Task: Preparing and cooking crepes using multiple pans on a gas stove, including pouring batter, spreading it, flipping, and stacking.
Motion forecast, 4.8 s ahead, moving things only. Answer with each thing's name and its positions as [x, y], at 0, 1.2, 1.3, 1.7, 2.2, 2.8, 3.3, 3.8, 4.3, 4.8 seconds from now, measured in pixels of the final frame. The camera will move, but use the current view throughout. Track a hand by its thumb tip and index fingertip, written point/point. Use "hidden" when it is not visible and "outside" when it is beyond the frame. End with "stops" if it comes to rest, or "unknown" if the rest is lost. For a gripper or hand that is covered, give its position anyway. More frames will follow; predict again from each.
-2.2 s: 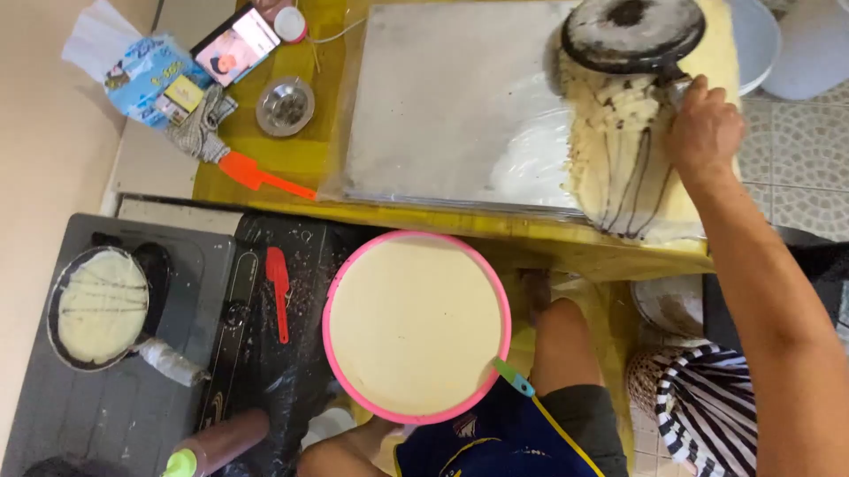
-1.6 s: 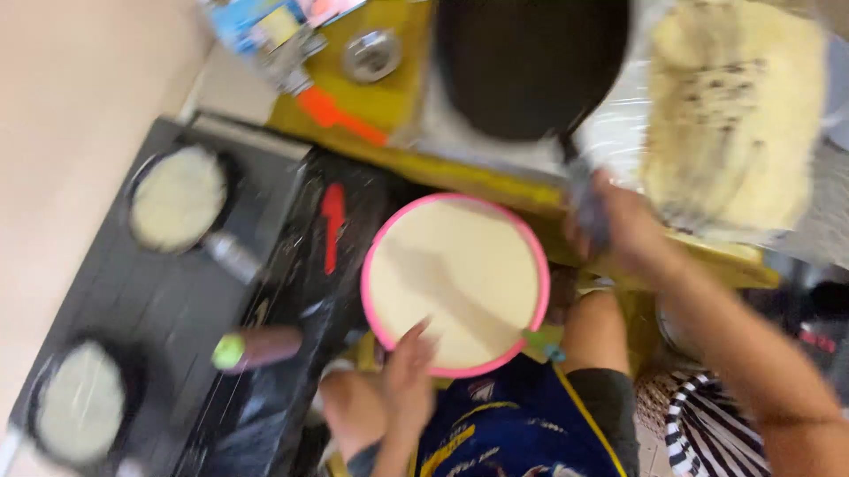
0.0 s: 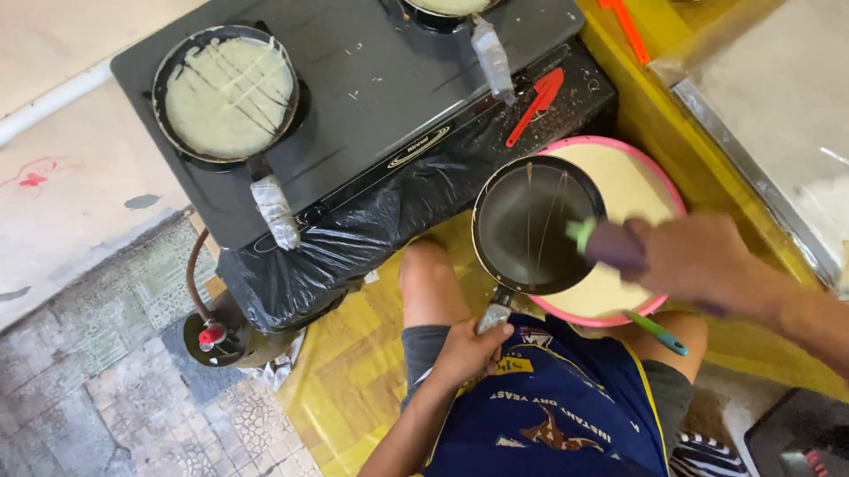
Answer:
black frying pan with wrapped handle: [539, 225] [361, 74] stops
chocolate squeeze bottle with green cap: [618, 246] [444, 138] stops
right hand: [635, 283]/[629, 232] outside outside outside outside outside outside outside outside outside

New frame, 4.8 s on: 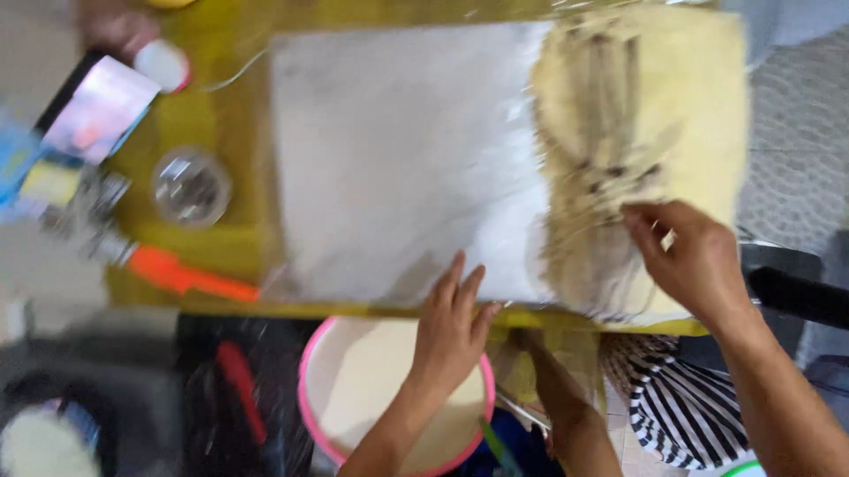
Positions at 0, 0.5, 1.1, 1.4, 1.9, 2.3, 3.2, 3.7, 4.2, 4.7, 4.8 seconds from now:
black frying pan with wrapped handle: outside outside outside outside outside outside [327, 442] outside outside outside outside
ladle with green handle: [494, 443] [494, 443] [488, 367] [464, 378] [466, 423] [427, 476] outside outside [418, 428] [444, 476] [443, 476]
left hand: [494, 304]/[481, 266] outside outside outside outside outside outside outside outside outside outside
right hand: [630, 220]/[626, 209] [463, 414]/[468, 386] [503, 366]/[512, 362] [492, 373]/[492, 372] [532, 437]/[544, 427] outside/[505, 463] outside outside [498, 468]/[497, 436] outside outside

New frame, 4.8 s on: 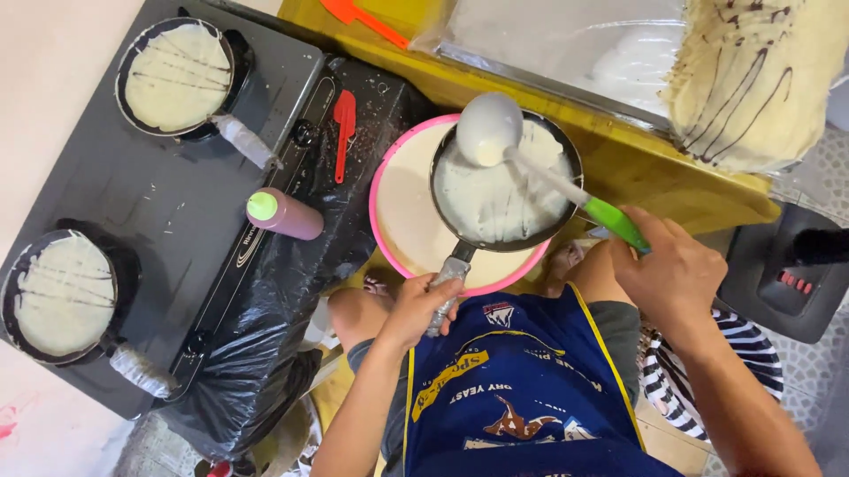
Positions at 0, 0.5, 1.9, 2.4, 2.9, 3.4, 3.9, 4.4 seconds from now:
black frying pan with wrapped handle: [507, 180] [431, 179] [460, 197] [430, 201] [350, 116] [190, 76] stops
black frying pan with wrapped handle: [176, 77] [176, 77] [176, 77] [176, 77] [159, 45] outside outside outside
ladle with green handle: [549, 178] [558, 198] [541, 258] [550, 265] stops
crepe with chocolate stripes: [178, 77] [178, 77] [178, 77] [178, 77] [161, 46] [403, 2] outside hidden
left hand: [459, 281]/[459, 292] [398, 268]/[381, 282] [398, 277]/[378, 281] [438, 283]/[439, 298] [384, 211]/[392, 227] [259, 117]/[279, 126] [348, 219]/[408, 223] [402, 269]/[445, 274]
right hand: [623, 236]/[633, 204] [606, 238]/[619, 228] [564, 270]/[565, 273] [459, 193]/[456, 179] [216, 91]/[224, 107] [517, 109]/[485, 111] [730, 135]/[726, 145] [814, 90]/outside

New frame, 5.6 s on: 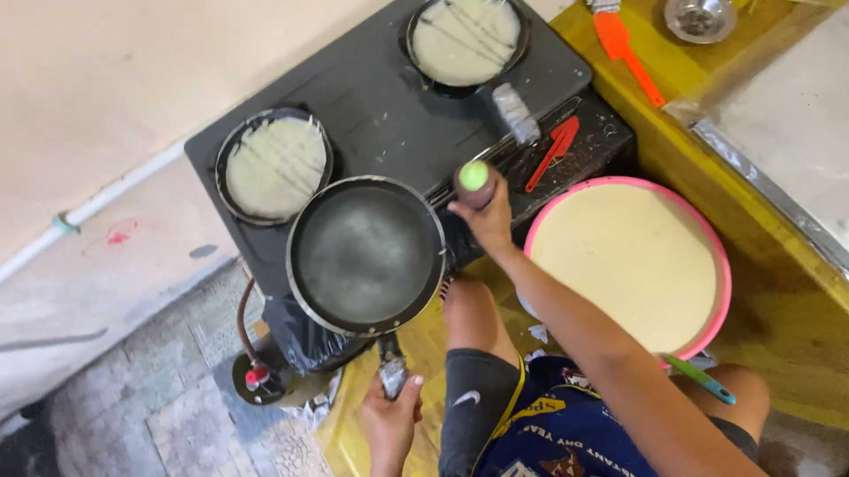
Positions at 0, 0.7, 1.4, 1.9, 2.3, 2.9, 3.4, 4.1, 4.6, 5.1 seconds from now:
black frying pan with wrapped handle: [366, 256] [626, 281] [505, 234] [359, 246] [577, 258] [602, 245] [623, 247] [604, 229] [673, 234] [669, 286]
chocolate squeeze bottle with green cap: [475, 186] [661, 282] [654, 228] [462, 211] stops
ladle with green handle: [691, 372] [691, 372] [691, 372] [691, 372] [670, 356] [766, 303] [726, 302] [754, 249] [735, 284] [722, 284]
left hand: [418, 376]/[412, 381] [587, 370]/[559, 376] [499, 356]/[491, 352] [429, 388]/[421, 386] [534, 355]/[509, 370] [536, 313]/[508, 312] [570, 300]/[555, 317] [565, 316]/[568, 335] [618, 304]/[609, 326] [617, 326]/[592, 337]
right hand: [451, 210]/[490, 169] [677, 321]/[682, 270] [625, 237]/[664, 197] [470, 251]/[503, 204] [661, 375]/[676, 376] [842, 343]/[828, 360] [810, 368]/[801, 332] [831, 324]/[821, 288] [826, 360]/[803, 328] [761, 352]/[771, 330]

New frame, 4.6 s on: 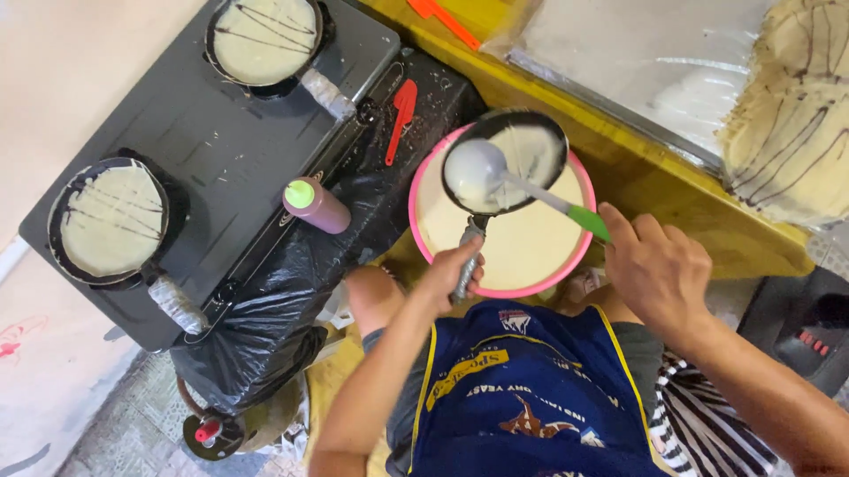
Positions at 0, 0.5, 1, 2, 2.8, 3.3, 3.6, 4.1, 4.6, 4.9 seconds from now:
black frying pan with wrapped handle: [505, 163] [517, 210] [545, 195] [534, 173] [526, 178] [542, 186] [536, 179] [496, 169] [518, 186] [498, 177]
ladle with green handle: [533, 191] [556, 192] [604, 163] [653, 199] [634, 203] [591, 156] [620, 153] [604, 219] [568, 251] [563, 261]
left hand: [481, 241]/[482, 263] [483, 262]/[469, 279] [488, 282]/[482, 298] [479, 270]/[476, 287] [474, 272]/[468, 288] [484, 278]/[478, 292] [477, 273]/[471, 288] [444, 253]/[419, 271] [443, 253]/[420, 257] [444, 259]/[427, 253]
right hand: [632, 229]/[607, 209] [611, 240]/[615, 218] [666, 236]/[668, 197] [761, 298]/[736, 257] [725, 279]/[722, 241] [658, 229]/[662, 197] [677, 225]/[690, 199] [653, 270]/[655, 244] [606, 294]/[599, 266] [601, 301]/[592, 274]

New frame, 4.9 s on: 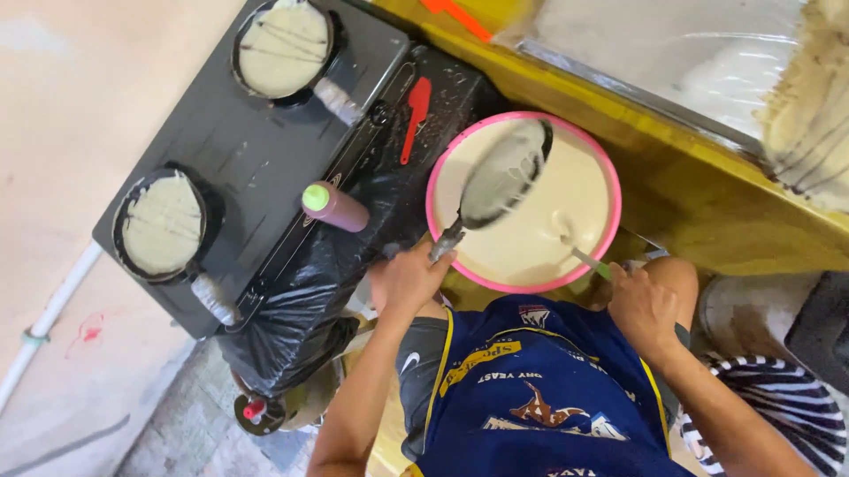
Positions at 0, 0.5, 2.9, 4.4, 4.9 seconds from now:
black frying pan with wrapped handle: [161, 225] [161, 225] outside outside outside
ladle with green handle: [582, 256] [588, 278] [588, 278] hidden hidden
crepe with chocolate stripes: [162, 225] [162, 225] [162, 225] outside outside
left hand: [452, 257]/[437, 250] [460, 285]/[464, 300] [447, 265]/[448, 253] outside outside
right hand: [622, 297]/[613, 269] [573, 295]/[599, 302] outside outside outside

